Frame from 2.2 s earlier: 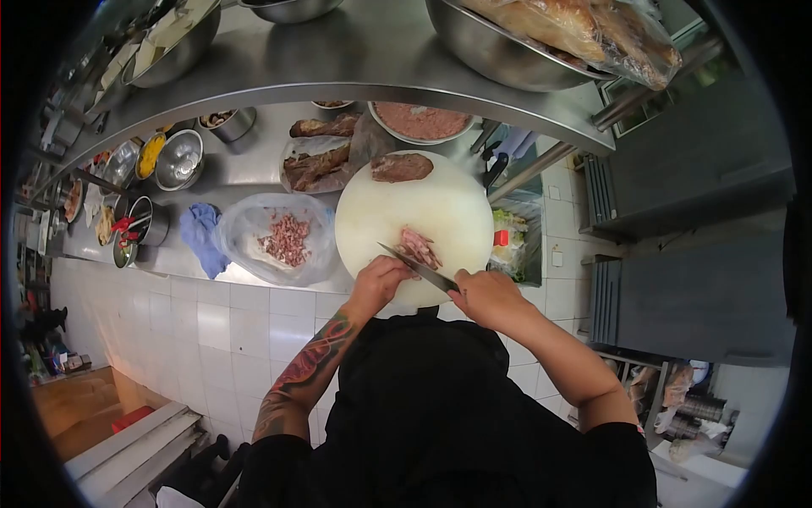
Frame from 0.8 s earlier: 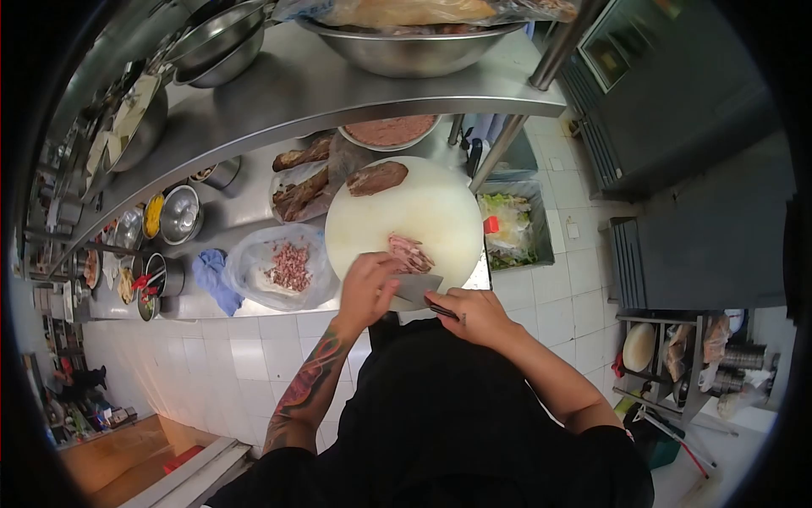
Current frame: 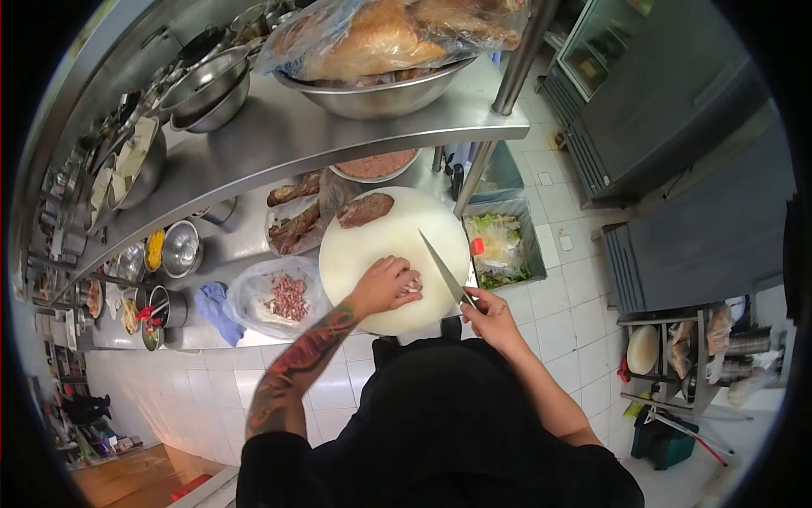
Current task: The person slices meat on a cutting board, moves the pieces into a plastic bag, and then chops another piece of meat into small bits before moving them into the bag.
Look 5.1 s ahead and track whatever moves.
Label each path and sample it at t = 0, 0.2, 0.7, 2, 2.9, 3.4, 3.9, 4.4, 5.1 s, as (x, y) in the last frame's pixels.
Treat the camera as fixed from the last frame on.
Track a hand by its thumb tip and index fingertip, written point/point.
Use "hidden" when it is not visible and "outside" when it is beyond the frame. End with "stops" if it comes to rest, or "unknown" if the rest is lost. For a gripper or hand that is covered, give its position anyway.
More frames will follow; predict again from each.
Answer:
kitchen knife with black handle: (448, 274) (447, 267) (434, 267) (407, 266) (397, 264) (406, 273) (407, 281) (391, 276) (396, 284)
bunch of pink cut meat pieces: (406, 282) (404, 270) (404, 271) (399, 271) (400, 272) (399, 269) (393, 271) (392, 271) (386, 273)
left hand: (417, 298)/(417, 273) (424, 277)/(408, 259) (424, 281)/(396, 253) (405, 278)/(401, 271) (401, 286)/(398, 275) (400, 289)/(394, 279) (396, 290)/(392, 280) (395, 295)/(391, 286) (389, 292)/(386, 287)
right hand: (461, 305)/(461, 287) (456, 301)/(456, 278) (455, 290)/(458, 273) (433, 282)/(443, 278) (423, 280)/(435, 274) (432, 287)/(446, 281) (428, 292)/(442, 285) (419, 292)/(429, 287) (423, 298)/(435, 289)

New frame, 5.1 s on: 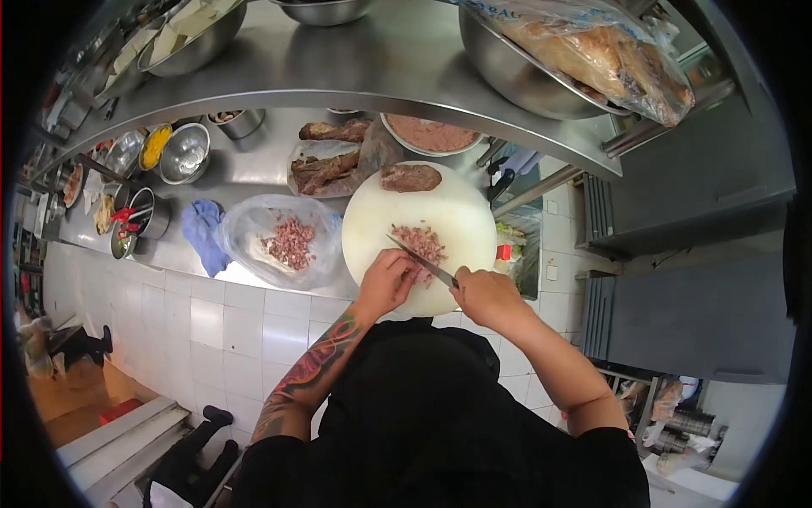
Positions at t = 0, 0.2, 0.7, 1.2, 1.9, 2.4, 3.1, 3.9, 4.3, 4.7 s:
kitchen knife with black handle: (428, 264) (413, 252) (421, 267) (402, 254) (403, 263) (400, 259) (398, 265) (389, 264) (387, 262) (437, 251)
left hand: (414, 270)/(414, 263) (412, 273)/(412, 266) (410, 273)/(409, 265) (406, 276)/(408, 269) (398, 281)/(403, 276) (392, 279)/(400, 275) (389, 281)/(395, 277) (389, 284)/(395, 280) (383, 290)/(388, 286) (369, 237)/(393, 219)
right hand: (452, 287)/(464, 281) (437, 275)/(450, 270) (444, 288)/(458, 280) (429, 281)/(442, 271) (428, 291)/(441, 281) (425, 280)/(436, 270) (421, 284)/(431, 276) (416, 291)/(426, 284) (410, 285)/(421, 278) (450, 276)/(462, 274)

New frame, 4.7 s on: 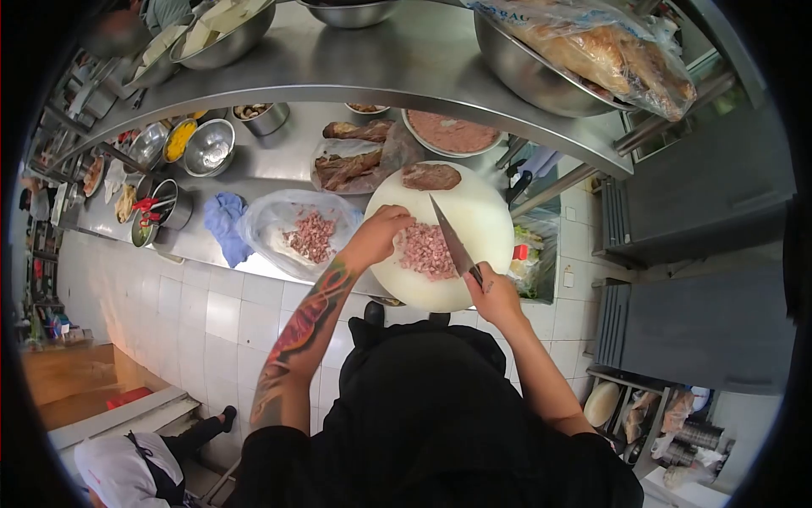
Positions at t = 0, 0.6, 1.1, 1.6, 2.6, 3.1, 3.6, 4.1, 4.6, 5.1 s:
kitchen knife with black handle: (455, 248) (414, 230) (394, 231) (460, 244) (482, 253) (485, 263) (448, 251) (341, 239) (491, 265) (470, 253)
bunch of pink cut meat pieces: (426, 250) (430, 245) (427, 241) (431, 251) (439, 248) (441, 250) (445, 243) (317, 232) hidden hidden
left hand: (389, 232)/(413, 215) (397, 257)/(399, 248) (392, 260)/(397, 254) (413, 263)/(417, 252) (416, 261)/(409, 235) (433, 246)/(426, 212) (457, 242)/(455, 224) (309, 210)/(298, 200) (400, 220)/(403, 205) (418, 234)/(414, 209)
right hand: (467, 272)/(478, 272) (426, 253)/(437, 244) (413, 252)/(423, 245) (476, 271)/(486, 269) (498, 281)/(494, 281) (495, 291)/(490, 296) (444, 285)/(447, 290) (354, 256)/(362, 260) (499, 291)/(498, 291) (474, 280)/(477, 286)

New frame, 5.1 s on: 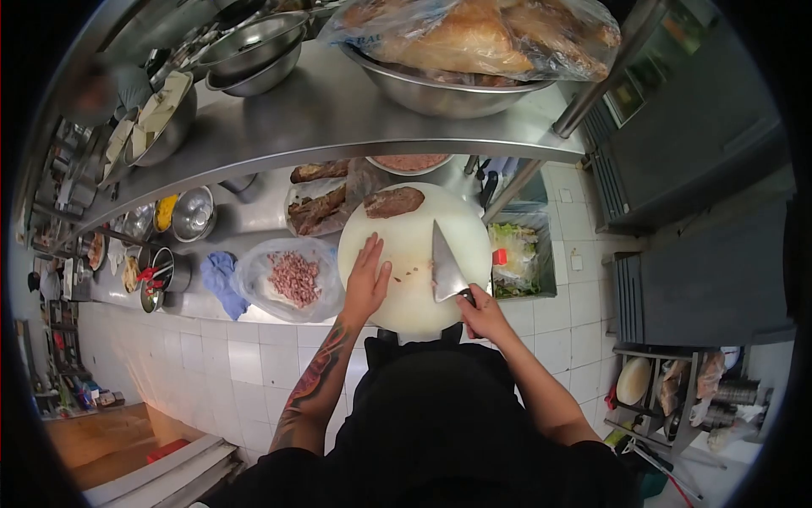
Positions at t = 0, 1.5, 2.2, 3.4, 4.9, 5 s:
kitchen knife with black handle: (447, 269) (464, 269) (449, 273) (420, 269) (445, 285) (432, 278)
brown chunk of cured meat: (393, 202) (383, 223) (404, 278) stops
left hand: (389, 262)/(381, 238) (397, 242)/(374, 214) (403, 295)/(403, 260) (417, 292)/(428, 287) (418, 292)/(421, 285) (417, 291)/(420, 284)
right hand: (455, 295)/(460, 300) (476, 303)/(479, 283) (473, 304)/(471, 282) (453, 288)/(469, 282) (479, 312)/(494, 308) (462, 302)/(477, 297)

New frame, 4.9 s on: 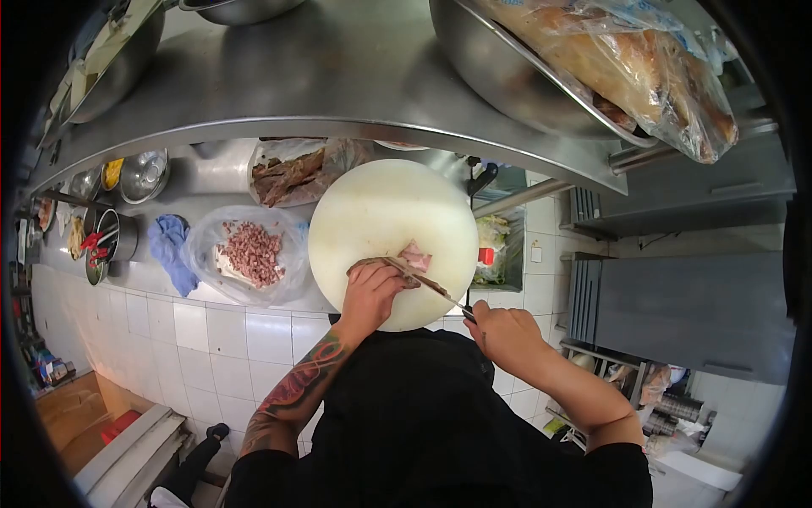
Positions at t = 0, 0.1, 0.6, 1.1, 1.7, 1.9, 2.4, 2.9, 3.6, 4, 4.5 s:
kitchen knife with black handle: (434, 287) (418, 275) (427, 283) (394, 250) (426, 285) (425, 286) (420, 266) (414, 282) (379, 258) (413, 282) (398, 267)
left hand: (398, 286)/(403, 280) (397, 286)/(402, 279) (386, 286)/(398, 279) (388, 286)/(398, 279) (379, 285)/(393, 277) (379, 285)/(392, 277) (372, 283)/(385, 276) (372, 285)/(385, 276) (373, 282)/(384, 275) (368, 285)/(381, 275) (361, 285)/(374, 273)
right hand: (469, 322)/(484, 318) (449, 307)/(464, 302) (461, 313)/(477, 307) (422, 273)/(432, 261) (460, 316)/(478, 313) (457, 314)/(475, 312) (447, 291)/(462, 287) (449, 309)/(467, 305) (412, 279)/(426, 268) (441, 307)/(460, 302) (430, 290)/(443, 278)

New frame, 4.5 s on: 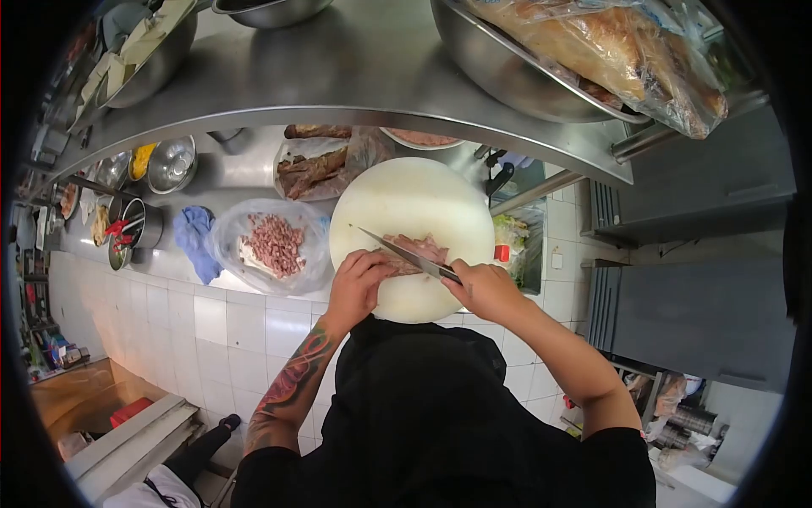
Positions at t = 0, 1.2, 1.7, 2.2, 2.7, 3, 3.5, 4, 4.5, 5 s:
kitchen knife with black handle: (415, 259) (394, 254) (394, 255) (415, 273) (421, 279) (382, 257) (392, 267) (420, 284) (403, 271) (450, 243)
left hand: (378, 276)/(392, 264) (372, 276)/(385, 268) (371, 276)/(384, 270) (372, 270)/(383, 264) (375, 275)/(385, 270) (379, 279)/(389, 275) (376, 278)/(386, 273) (376, 275)/(384, 272) (374, 276)/(382, 272) (380, 271)/(373, 252)
right hand: (445, 282)/(458, 271) (419, 272)/(433, 261) (421, 267)/(430, 251) (441, 294)/(456, 288) (450, 300)/(466, 294) (410, 274)/(424, 265) (420, 289)/(436, 284) (447, 302)/(464, 297) (426, 292)/(444, 287) (466, 276)/(476, 277)

